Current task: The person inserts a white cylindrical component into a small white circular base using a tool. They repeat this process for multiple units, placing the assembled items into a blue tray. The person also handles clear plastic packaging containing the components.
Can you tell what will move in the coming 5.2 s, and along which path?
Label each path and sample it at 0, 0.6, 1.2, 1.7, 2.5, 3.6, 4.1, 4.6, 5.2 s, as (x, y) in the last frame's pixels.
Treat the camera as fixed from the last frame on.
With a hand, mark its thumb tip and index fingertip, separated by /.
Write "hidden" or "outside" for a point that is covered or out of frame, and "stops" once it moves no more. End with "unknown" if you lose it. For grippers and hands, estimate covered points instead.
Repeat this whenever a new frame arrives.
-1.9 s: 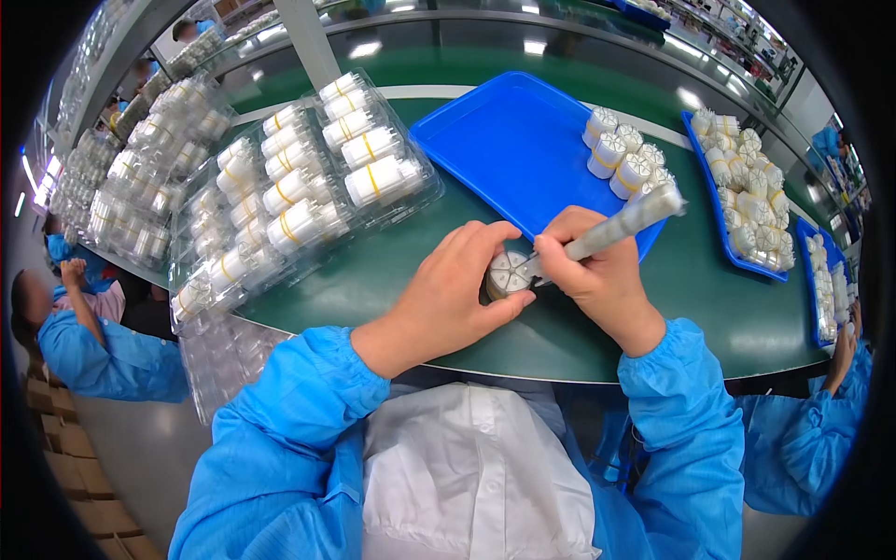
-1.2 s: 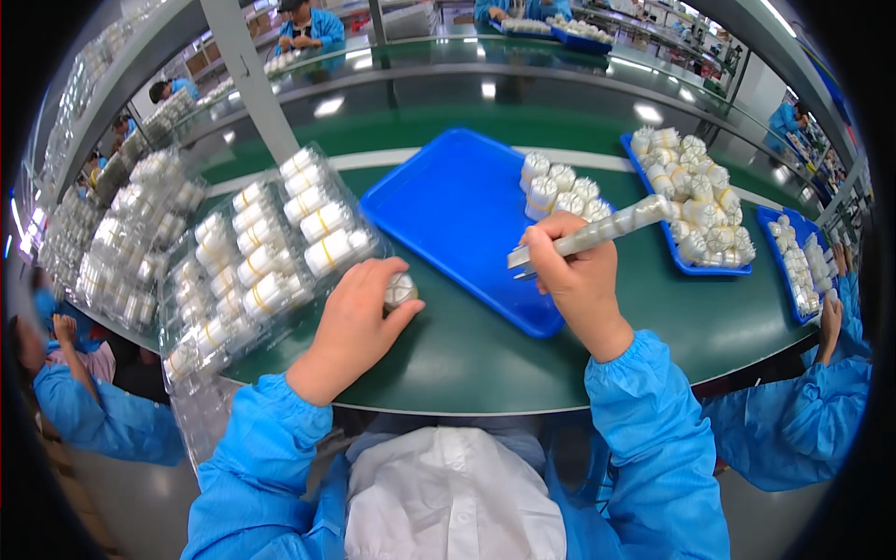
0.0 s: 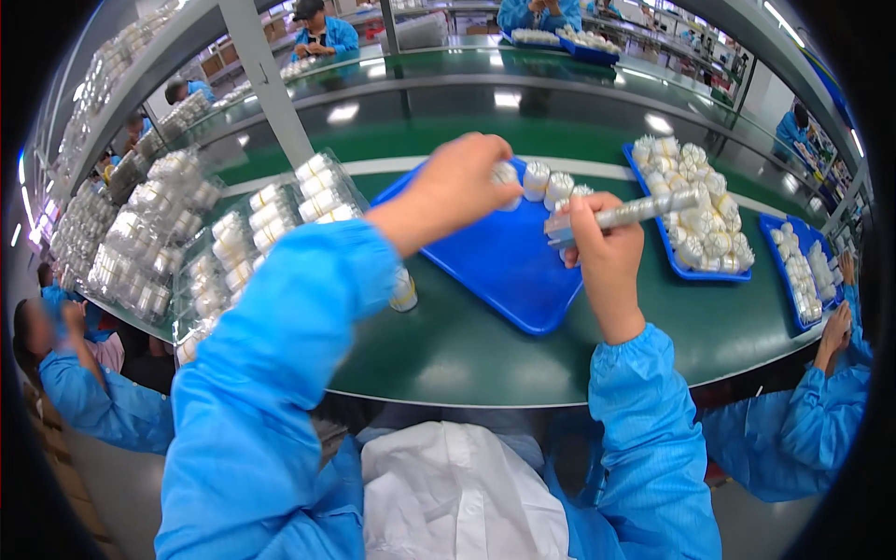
tape-wrapped metal hand tool: (626, 214) (541, 270) (540, 270) (542, 270) (537, 270) (543, 269) (542, 277) (540, 290) (535, 273)
white bundle with yellow band: (402, 290) (402, 290) (402, 290) (402, 290) (402, 290) (412, 273) (222, 231) hidden hidden
white bundle with yellow band: (505, 182) (460, 322) (459, 325) (460, 326) (460, 325) hidden (220, 247) hidden hidden
left hand: (508, 188)/(501, 154) (474, 343)/(468, 284) (472, 343)/(465, 288) (475, 347)/(464, 288) (465, 343)/(461, 285) (418, 291)/(406, 256) (222, 250)/(209, 235) (255, 240)/(242, 224) (270, 234)/(246, 214)
right hand: (571, 200)/(566, 214) (478, 294)/(489, 293) (479, 294)/(489, 296) (481, 292)/(489, 294) (475, 297)/(486, 296) (493, 282)/(502, 290) (491, 283)/(501, 291) (489, 302)/(502, 306) (494, 281)/(504, 286)

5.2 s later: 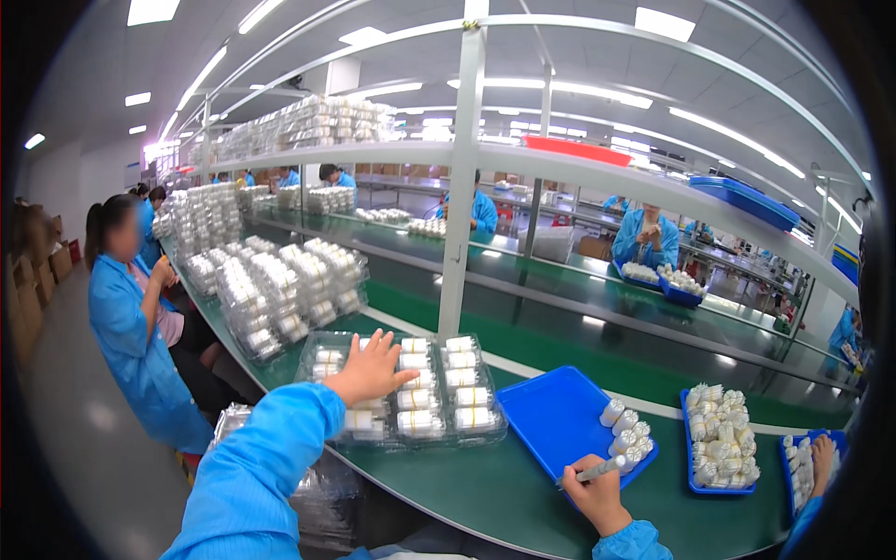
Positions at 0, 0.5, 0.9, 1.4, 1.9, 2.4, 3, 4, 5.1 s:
tape-wrapped metal hand tool: (595, 472) (674, 430) (698, 431) (678, 445) (588, 459) (578, 462) (588, 463) (583, 465) (700, 431)
white bundle with yellow band: hidden hidden (642, 449) (586, 452) (525, 484) (524, 483) (527, 483) (529, 483) hidden
left hand: (415, 374)/(395, 346) (577, 421)/(580, 407) (635, 463)/(642, 431) (583, 465)/(597, 441) (521, 498)/(534, 470) (522, 497)/(530, 468) (525, 496)/(535, 467) (526, 497)/(536, 461) (580, 450)/(595, 421)
right hand: (565, 471)/(571, 476) (669, 420)/(664, 437) (673, 423)/(668, 432) (653, 436)/(646, 446) (552, 464)/(553, 472) (542, 470)/(546, 475) (548, 468)/(551, 474) (546, 470)/(549, 476) (672, 416)/(665, 425)

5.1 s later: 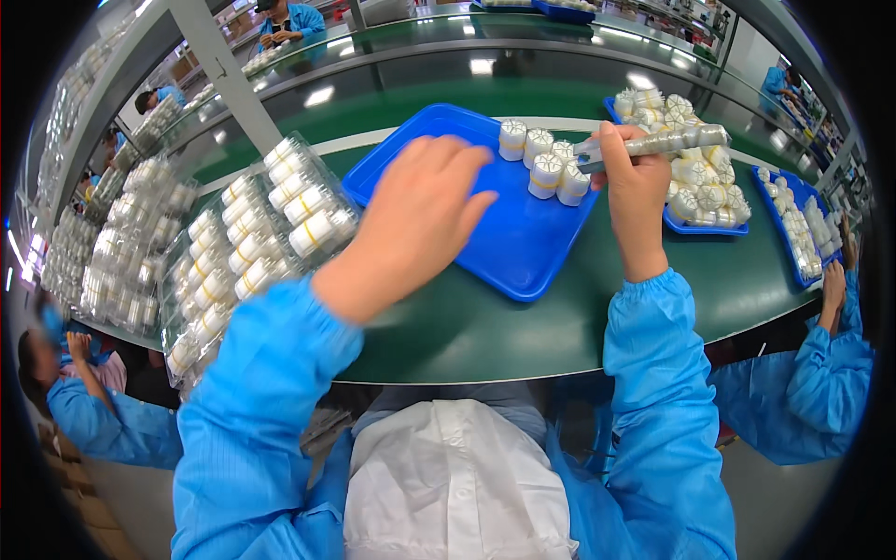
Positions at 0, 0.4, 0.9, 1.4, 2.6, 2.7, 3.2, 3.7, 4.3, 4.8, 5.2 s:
tape-wrapped metal hand tool: (655, 144) (652, 146) (512, 235) (504, 248) (521, 234) (520, 235) (531, 226) (544, 211) (526, 244) (519, 258) (521, 244)
white bundle with yellow band: (546, 175) (540, 170) (432, 306) (436, 301) (444, 303) (446, 303) (448, 303) (443, 300) (447, 301) stops
left hand: (473, 214)/(471, 163) (538, 184)/(535, 153) (439, 321)/(438, 278) (448, 318)/(434, 269) (453, 320)/(439, 264) (454, 320)/(441, 263) (453, 319)/(446, 268) (433, 310)/(432, 260) (454, 322)/(442, 275) (459, 319)/(442, 271) (458, 318)/(450, 271)
right hand: (600, 126)/(594, 141) (597, 127)/(589, 141) (453, 265)/(465, 268) (449, 276)/(460, 275) (462, 264)/(472, 266) (460, 267)/(472, 267) (470, 249)/(477, 260) (482, 234)/(490, 250) (464, 269)/(477, 269) (460, 274)/(472, 275) (467, 267)/(477, 275)

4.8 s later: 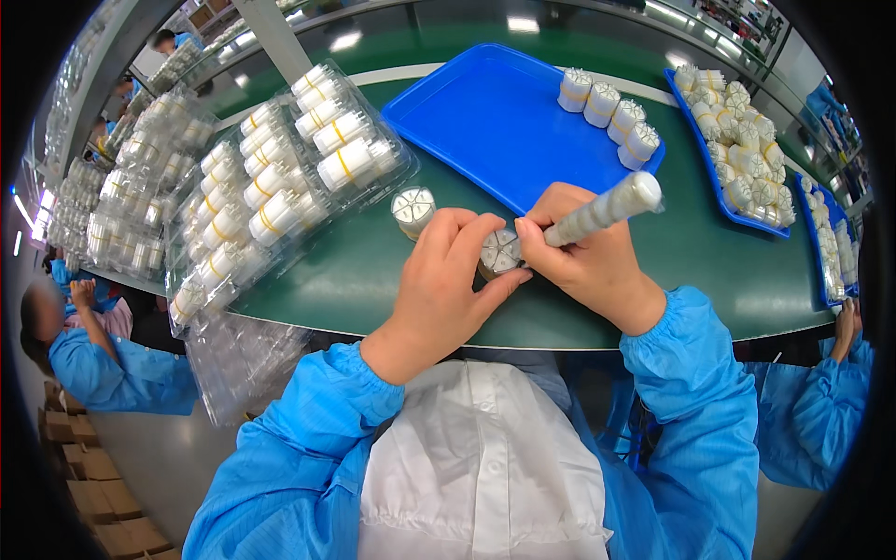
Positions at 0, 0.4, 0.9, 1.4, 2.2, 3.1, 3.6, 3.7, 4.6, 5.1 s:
tape-wrapped metal hand tool: (589, 217) (591, 202) (606, 192) (612, 186) (624, 175) (618, 203) (609, 205) (610, 207) (557, 219) (651, 171)
white bundle with yellow band: (414, 211) (414, 211) (414, 211) (414, 211) (414, 211) (198, 168) hidden hidden hidden (181, 196)
white bundle with yellow band: (501, 253) (505, 253) (504, 252) (502, 254) (425, 289) (190, 211) hidden hidden hidden (179, 220)
white bundle with yellow band: (574, 90) (574, 90) (574, 90) (574, 90) (574, 90) (574, 90) (574, 90) (574, 90) (574, 90) (512, 153)
left hand: (508, 276)/(499, 219) (509, 275)/(510, 220) (509, 275)/(507, 215) (506, 275)/(501, 215) (409, 292)/(407, 214) (192, 165)/(193, 163) (187, 172)/(180, 176) (185, 167)/(178, 172) (558, 86)/(566, 51) (517, 169)/(507, 120)
right hand: (521, 225)/(534, 229) (529, 218)/(538, 229) (533, 210)/(542, 216) (533, 210)/(541, 214) (554, 183)/(558, 201) (554, 203)/(565, 215) (551, 207)/(561, 216) (550, 208)/(560, 217) (527, 216)/(542, 220) (576, 172)/(580, 183)

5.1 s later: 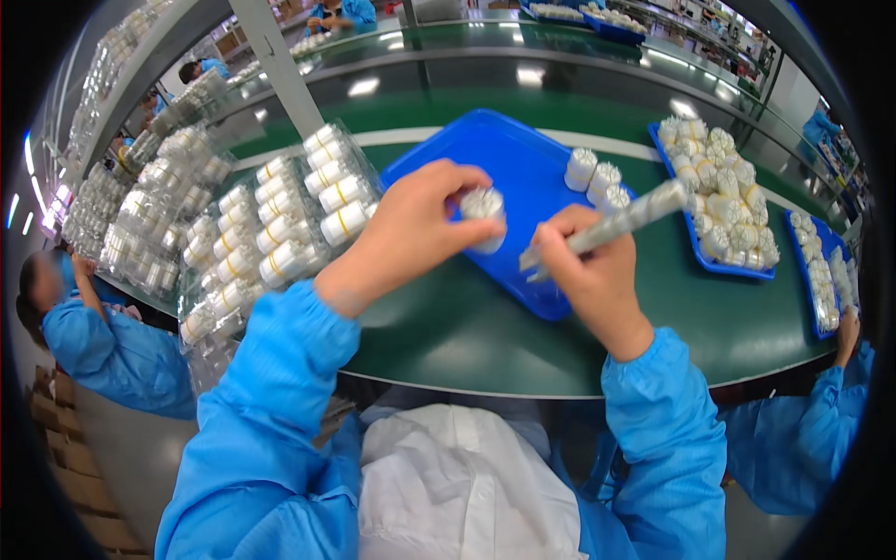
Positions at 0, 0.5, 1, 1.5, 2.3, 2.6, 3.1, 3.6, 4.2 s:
tape-wrapped metal hand tool: (608, 230) (555, 251) (556, 248) (541, 257) (556, 251) (555, 257) (551, 258) (723, 182) (646, 206)
white bundle with yellow band: (483, 218) (469, 305) (468, 304) (471, 304) (474, 304) (477, 302) (473, 301) (442, 286) (406, 268)
white bundle with yellow band: (580, 169) (580, 169) (580, 169) (580, 169) (580, 169) (580, 169) (580, 169) (580, 169) (539, 170)
left hand: (489, 233)/(482, 187) (477, 325)/(482, 277) (477, 320)/(475, 267) (478, 321)/(474, 268) (480, 326)/(479, 267) (471, 321)/(474, 262) (482, 323)/(482, 275) (496, 208)/(511, 166) (547, 188)/(537, 146)
right hand: (537, 235)/(541, 245) (490, 270)/(503, 273) (497, 263)/(504, 269) (488, 274)/(499, 278) (495, 270)/(505, 272) (497, 275)/(506, 277) (494, 275)/(504, 275) (684, 153)/(671, 164) (584, 199)/(583, 213)

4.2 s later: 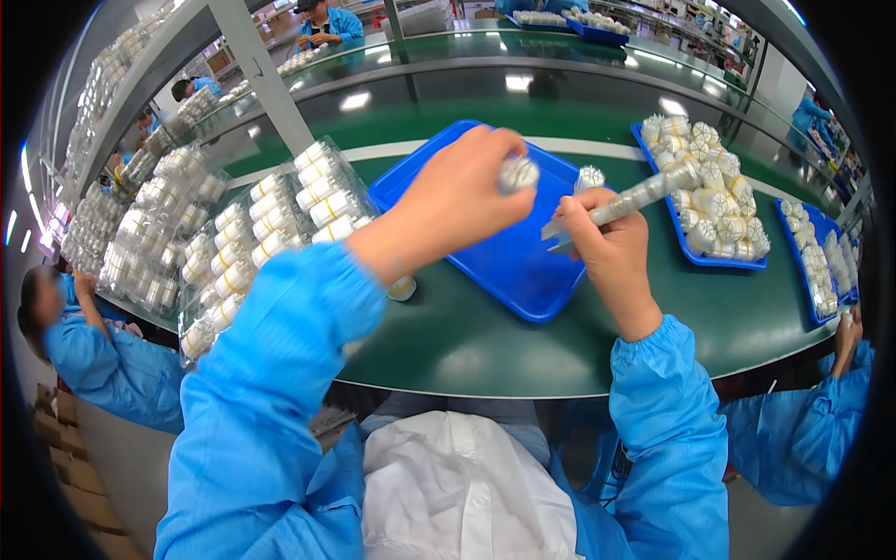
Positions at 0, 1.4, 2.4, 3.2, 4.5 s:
tape-wrapped metal hand tool: (624, 204) (547, 263) (543, 268) (568, 262) (561, 268)
white bundle with yellow band: (517, 176) (471, 317) (472, 315) (455, 331) hidden
left hand: (526, 194)/(514, 153) (475, 332)/(472, 285) (476, 333)/(472, 278) (469, 345)/(459, 301) (186, 260)/(183, 253)
right hand: (562, 202)/(562, 216) (488, 283)/(499, 288) (483, 290)/(495, 290) (499, 276)/(509, 285) (515, 277)/(523, 284)

